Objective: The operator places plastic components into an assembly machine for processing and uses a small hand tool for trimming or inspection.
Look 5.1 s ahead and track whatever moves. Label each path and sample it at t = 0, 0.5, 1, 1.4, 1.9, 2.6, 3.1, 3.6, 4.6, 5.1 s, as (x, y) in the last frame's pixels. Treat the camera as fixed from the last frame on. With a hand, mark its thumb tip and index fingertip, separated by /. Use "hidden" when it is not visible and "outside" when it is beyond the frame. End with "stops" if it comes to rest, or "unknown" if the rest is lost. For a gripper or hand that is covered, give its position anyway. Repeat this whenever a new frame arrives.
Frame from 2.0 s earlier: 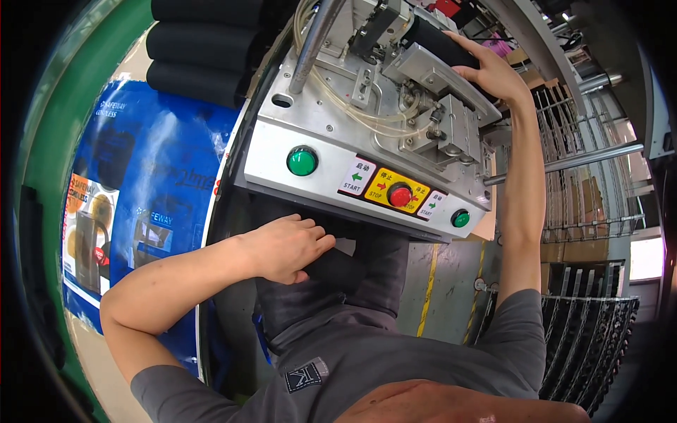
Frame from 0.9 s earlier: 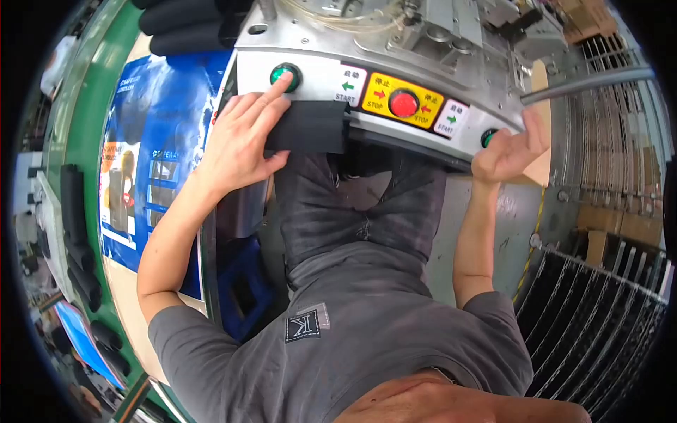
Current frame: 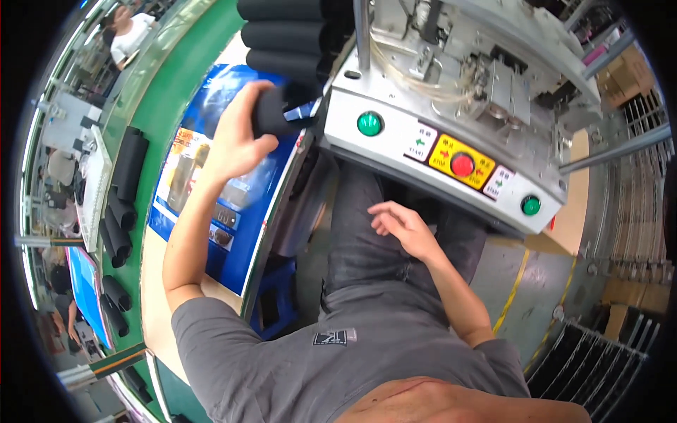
black fabric-covered sleeve: (279, 109) (294, 76) (312, 45) (325, 13) (336, 0) (329, 4) stops
black fabric-covered sleeve: hidden hidden hidden hidden hidden hidden (128, 178) (217, 99) (408, 177) (439, 189)
row of black sleeves: (288, 37) (288, 37) outside outside outside outside stops
left hand: (274, 133)/(282, 89) (266, 95)/(282, 55) (288, 64)/(302, 32) (321, 25)/(329, 2) (336, 9)/outside (253, 61)/(238, 35) (139, 170)/(126, 154) (208, 109)/(196, 58) (402, 217)/(391, 167) (424, 235)/(418, 195)
right hand: (380, 218)/(369, 215) (401, 209)/(393, 210) (384, 223)/(386, 219) (387, 225)/(389, 220) (389, 227)/(389, 222) (388, 218)/(389, 213) (394, 223)/(394, 216) (364, 223)/(373, 168) (392, 217)/(430, 165) (417, 243)/(427, 186)

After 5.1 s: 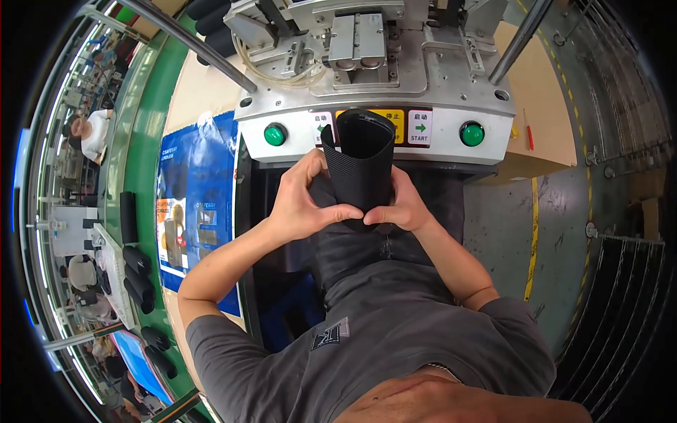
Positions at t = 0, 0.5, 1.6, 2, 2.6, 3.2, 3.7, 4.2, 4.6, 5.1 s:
black fabric-covered sleeve: outside outside outside outside (351, 213) (357, 212) (356, 212) (356, 213) (334, 191) (290, 171)
black fabric-covered sleeve: (360, 164) (340, 183) (352, 194) (406, 197) outside outside outside outside outside outside
left hand: (359, 214)/(337, 180) (305, 147)/(315, 122) (312, 51)/(307, 19) outside (328, 220)/(343, 188) (328, 221)/(346, 189) unknown
right hand: (361, 223)/(352, 166) (359, 234)/(341, 186) (369, 231)/(349, 175) (433, 212)/(387, 181) (403, 23)/outside outside outside outside outside (433, 167)/(430, 150)

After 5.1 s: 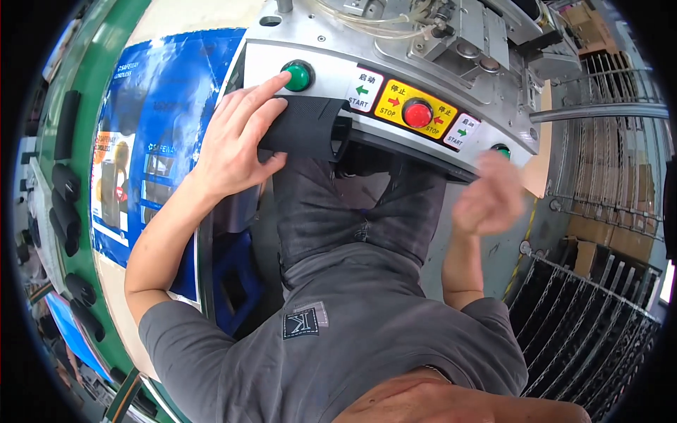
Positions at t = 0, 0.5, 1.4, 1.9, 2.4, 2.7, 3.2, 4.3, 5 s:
black fabric-covered sleeve: (299, 127) (232, 97) outside outside outside stops
black fabric-covered sleeve: hidden hidden (53, 185) (53, 185) (53, 185) (53, 185) (47, 176) (344, 151) (429, 168)
left hand: (277, 145)/(287, 101) (239, 109)/(241, 69) outside outside (118, 53)/(104, 38) (77, 125)/(72, 127) (83, 115)/(73, 107) (333, 209)/(333, 148) (458, 147)/(458, 74)
right hand: (476, 181)/(485, 168) (343, 175)/(343, 170) (339, 178)/(339, 172) (340, 179)/(340, 173) (345, 179)/(344, 174) (354, 182)/(348, 175) (350, 179)/(345, 172) (337, 209)/(344, 149) (378, 217)/(403, 139)

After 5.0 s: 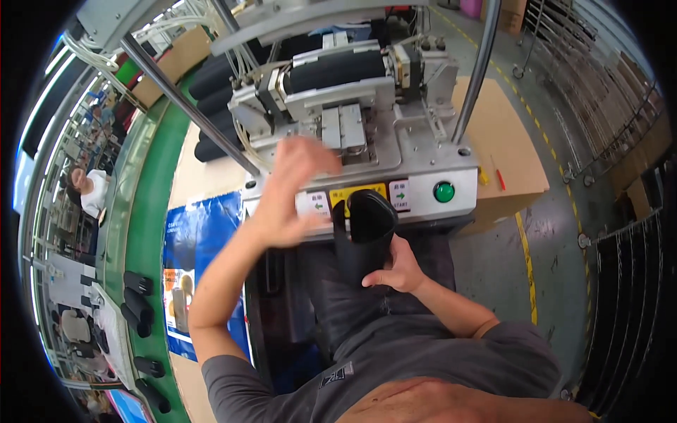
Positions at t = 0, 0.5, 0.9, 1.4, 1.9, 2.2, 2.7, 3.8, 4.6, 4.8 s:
black fabric-covered sleeve: (336, 72) (342, 54) (344, 286) (348, 289) (352, 289) (353, 288) (345, 278) (261, 236) (209, 177) (220, 169)
black fabric-covered sleeve: (365, 235) (403, 248) (409, 118) (337, 60) (341, 58) (341, 62) hidden hidden hidden hidden
left hand: (347, 215)/(333, 171) (335, 80)/(332, 43) (333, 294)/(344, 261) (335, 299)/(345, 272) (335, 299)/(345, 272) (335, 299)/(345, 272) (333, 290)/(342, 261) (274, 253)/(260, 226) (213, 189)/(205, 165) (220, 181)/(217, 151)
right hand: (362, 284)/(356, 224) (420, 259)/(390, 233) (410, 164)/(413, 100) (352, 69)/(330, 44) (351, 70)/(335, 49) (347, 74)/(337, 54) (359, 93)/(353, 72) (354, 262)/(345, 257) (365, 278)/(365, 272) (369, 278)/(369, 272)

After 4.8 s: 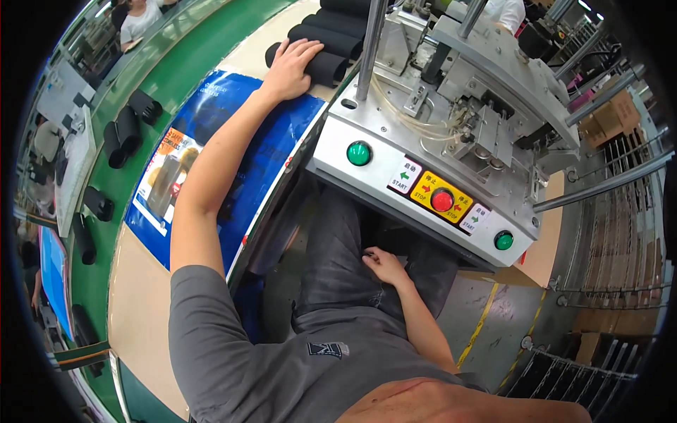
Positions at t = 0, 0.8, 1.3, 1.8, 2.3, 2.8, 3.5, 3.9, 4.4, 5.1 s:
black fabric-covered sleeve: hidden hidden (505, 84) (505, 84) (499, 78) (521, 129) (375, 263) (377, 269) stops
black fabric-covered sleeve: (145, 106) (145, 106) (148, 101) (247, 137) (450, 276) (489, 276) (521, 78) (497, 69) (498, 66) (489, 67)
left hand: (301, 74)/(322, 45) (302, 62)/(320, 31) (155, 98)/(150, 94) (189, 102)/(214, 100) (499, 82)/(513, 68) (481, 125)/(527, 97) (348, 253)/(378, 236) (345, 257)/(377, 242) stops
right hand: (367, 258)/(368, 252) (365, 255)/(366, 251) (367, 258)/(367, 253) (347, 269)/(361, 213) (443, 309)/(422, 257) (503, 304)/(481, 251) (531, 105)/(543, 71) (512, 94)/(513, 64) (511, 87)/(511, 60) (500, 84)/(497, 63)

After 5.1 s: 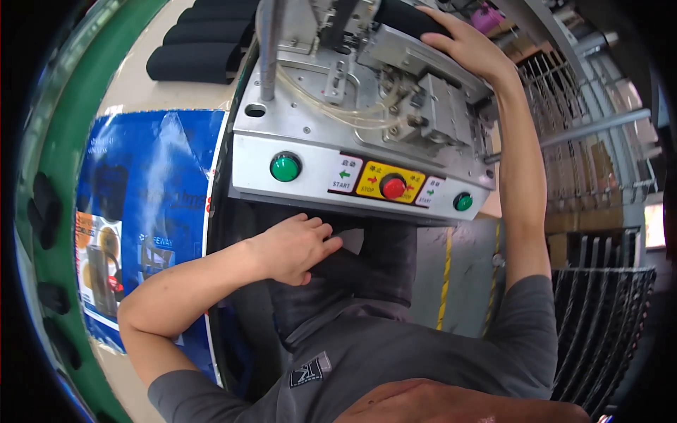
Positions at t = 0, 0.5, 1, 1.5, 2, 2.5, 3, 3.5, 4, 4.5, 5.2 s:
black fabric-covered sleeve: (193, 63) (193, 63) (193, 63) (193, 63) (193, 63) (193, 63) (193, 63) (193, 63) (193, 63) (193, 63) (176, 67)
black fabric-covered sleeve: (336, 266) (295, 217) (277, 211) (274, 211) (273, 207) (219, 170) (212, 159) outside outside outside hidden
black fabric-covered sleeve: (410, 19) hidden hidden hidden hidden hidden hidden hidden (435, 35) stops
left hand: (306, 269)/(330, 243) (275, 247)/(295, 204) (263, 221)/(281, 193) (261, 214)/(280, 203) (260, 210)/(280, 198) (208, 189)/(238, 152) (200, 174)/(241, 151) (150, 46)/outside outside (211, 0)/outside (190, 82)/(201, 40)
right hand: (424, 35)/(415, 11) (501, 171)/(518, 146) (377, 242)/(368, 235) (327, 235)/(321, 223) (327, 222)/(323, 223) (284, 235)/(261, 264) (262, 210)/(258, 220) (306, 244)/(304, 243) (307, 241)/(310, 240) (305, 241)/(307, 239) (299, 241)/(300, 236)

